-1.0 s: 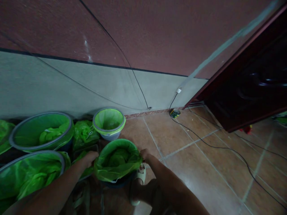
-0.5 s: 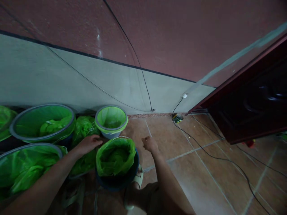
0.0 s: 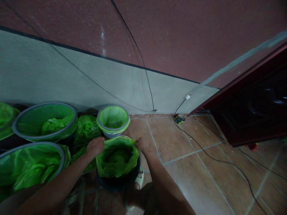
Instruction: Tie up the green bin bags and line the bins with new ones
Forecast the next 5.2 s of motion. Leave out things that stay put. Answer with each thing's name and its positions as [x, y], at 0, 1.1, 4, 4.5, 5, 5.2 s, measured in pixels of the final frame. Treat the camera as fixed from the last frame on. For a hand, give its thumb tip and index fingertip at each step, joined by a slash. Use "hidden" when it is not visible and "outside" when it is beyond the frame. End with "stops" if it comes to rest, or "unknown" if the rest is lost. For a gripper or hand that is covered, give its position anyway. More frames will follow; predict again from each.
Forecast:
green drawstring bin bag: [117, 158] [122, 155] [124, 157] [124, 157] [124, 155] [124, 155]
left hand: [103, 144]/[105, 145] [103, 144]/[102, 147] [118, 151]/[112, 159] unknown
right hand: [137, 145]/[135, 146] [144, 148]/[143, 150] [138, 152]/[134, 148] [136, 145]/[134, 140] [139, 135]/[137, 139] [139, 137]/[138, 138]

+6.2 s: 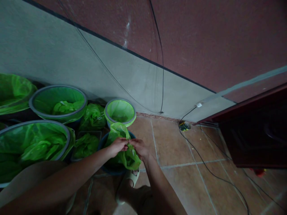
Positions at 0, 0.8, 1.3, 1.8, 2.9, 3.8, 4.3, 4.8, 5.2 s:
green drawstring bin bag: [123, 148] [122, 149] [121, 152] [121, 151] [120, 154] [122, 152] [121, 149] [121, 154] [118, 154]
left hand: [133, 141]/[130, 143] [118, 119]/[120, 118] [125, 124]/[127, 121] [128, 133]/[128, 137] [129, 144]/[127, 147] [129, 137]/[132, 139] [125, 134]/[123, 137] unknown
right hand: [128, 142]/[128, 143] [160, 128]/[160, 131] [128, 132]/[126, 138] [149, 126]/[146, 125] [134, 140]/[133, 140] [132, 137]/[129, 139] [137, 137]/[134, 139] [132, 135]/[132, 136] [125, 144]/[124, 140]

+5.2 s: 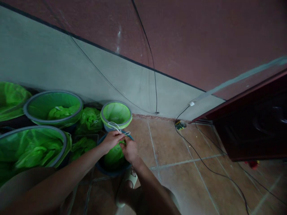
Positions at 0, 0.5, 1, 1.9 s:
right hand: [121, 145]/[120, 141] [128, 150]/[126, 151] [127, 140]/[123, 134] [123, 139]/[121, 141]

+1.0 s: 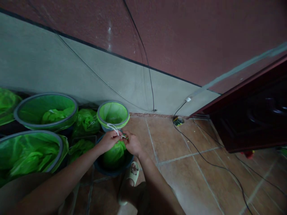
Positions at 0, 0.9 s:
right hand: [125, 139]/[120, 133] [120, 138]/[119, 140]

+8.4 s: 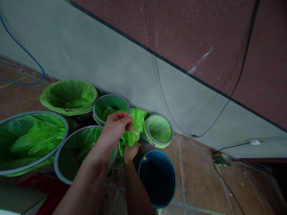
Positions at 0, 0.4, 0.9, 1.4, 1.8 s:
new green bin bag: [131, 133] [128, 125] [126, 114] [138, 115] [155, 124]
left hand: [133, 119]/[130, 123] [118, 105]/[115, 107] [103, 102]/[102, 104] [122, 105]/[119, 103] [154, 123]/[150, 123]

